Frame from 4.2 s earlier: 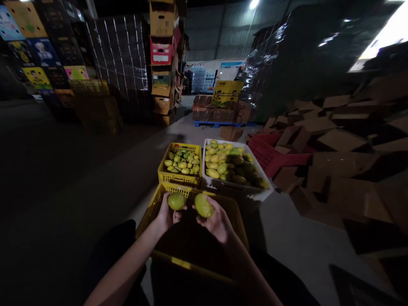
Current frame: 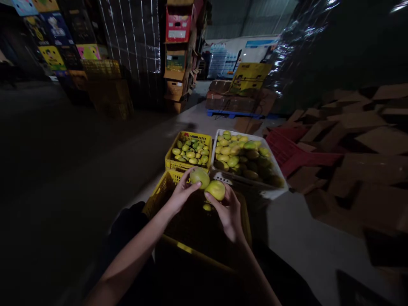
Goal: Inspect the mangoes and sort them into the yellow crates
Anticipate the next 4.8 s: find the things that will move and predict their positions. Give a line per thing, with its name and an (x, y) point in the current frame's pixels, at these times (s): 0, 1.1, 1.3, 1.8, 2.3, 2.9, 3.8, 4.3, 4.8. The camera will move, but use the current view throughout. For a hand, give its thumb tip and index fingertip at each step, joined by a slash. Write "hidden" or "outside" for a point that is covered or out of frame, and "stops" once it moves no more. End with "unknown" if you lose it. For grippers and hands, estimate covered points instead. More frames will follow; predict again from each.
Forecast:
small dull green mango: (200, 178) (192, 187) (192, 189) (189, 180) (198, 187) (198, 189) (198, 182) (197, 183) (192, 187)
large yellow-green mango: (215, 190) (213, 192) (212, 193) (207, 192) (221, 187) (221, 188) (217, 186) (216, 189) (209, 194)
left hand: (202, 182)/(198, 169) (192, 184)/(196, 182) (189, 179)/(197, 188) (190, 182)/(189, 174) (202, 200)/(195, 179) (196, 197)/(198, 181) (193, 183)/(192, 181) (194, 184)/(194, 183) (196, 182)/(196, 180)
right hand: (206, 193)/(216, 182) (213, 195)/(212, 188) (213, 194)/(210, 188) (204, 197)/(213, 186) (217, 194)/(228, 184) (217, 200)/(230, 182) (230, 189)/(225, 184) (226, 188)/(220, 183) (215, 189)/(209, 188)

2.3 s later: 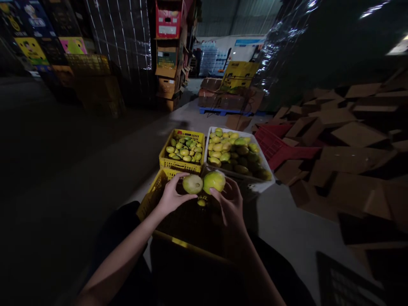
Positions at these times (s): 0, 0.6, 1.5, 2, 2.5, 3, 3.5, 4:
small dull green mango: (193, 184) (193, 186) (192, 178) (191, 180) (187, 184) (186, 184) (187, 194) (179, 184)
large yellow-green mango: (214, 183) (214, 183) (211, 182) (210, 185) (204, 190) (209, 193) (210, 203) (205, 192)
left hand: (197, 196)/(190, 176) (191, 194)/(192, 178) (187, 180)/(186, 178) (189, 181)/(189, 180) (191, 179)/(190, 177) (183, 171)/(192, 177) (191, 180)/(197, 190) (176, 177)/(183, 178)
right hand: (211, 190)/(221, 179) (211, 195)/(223, 177) (223, 184)/(218, 180) (219, 184)/(214, 179) (209, 184)/(204, 184) (215, 183)/(206, 183) (217, 190)/(206, 196) (209, 183)/(201, 185)

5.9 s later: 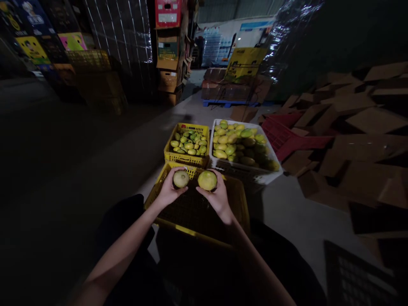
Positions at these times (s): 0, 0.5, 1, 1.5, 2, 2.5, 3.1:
large yellow-green mango: (207, 180) (204, 178) (199, 177) (205, 183) (236, 183) (226, 182) (205, 200)
left hand: (190, 188)/(184, 170) (179, 172)/(177, 170) (170, 168)/(180, 167) (171, 170)/(183, 173) unknown
right hand: (197, 187)/(210, 171) (202, 186)/(206, 174) (204, 186)/(204, 174) (212, 179)/(199, 178) (244, 174)/(235, 171) (234, 171)/(226, 171) (208, 193)/(207, 198)

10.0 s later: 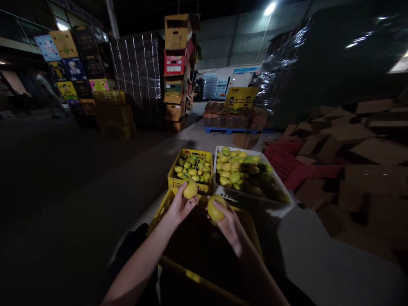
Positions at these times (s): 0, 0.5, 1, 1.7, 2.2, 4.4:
greenish-yellow mango: (190, 190) (197, 192) (201, 193) (200, 189) (195, 193) (192, 234)
golden yellow mango: (217, 207) (224, 201) (224, 197) (221, 196) (214, 201) (193, 208)
left hand: (188, 181)/(194, 184) (206, 205)/(198, 182) (204, 204)/(198, 187) (192, 192)/(192, 181) (202, 196)/(202, 192) (187, 198)/(194, 198)
right hand: (213, 201)/(213, 196) (213, 204)/(223, 191) (219, 204)/(225, 194) (231, 200)/(227, 193) (215, 201)/(213, 197) (186, 242)/(190, 223)

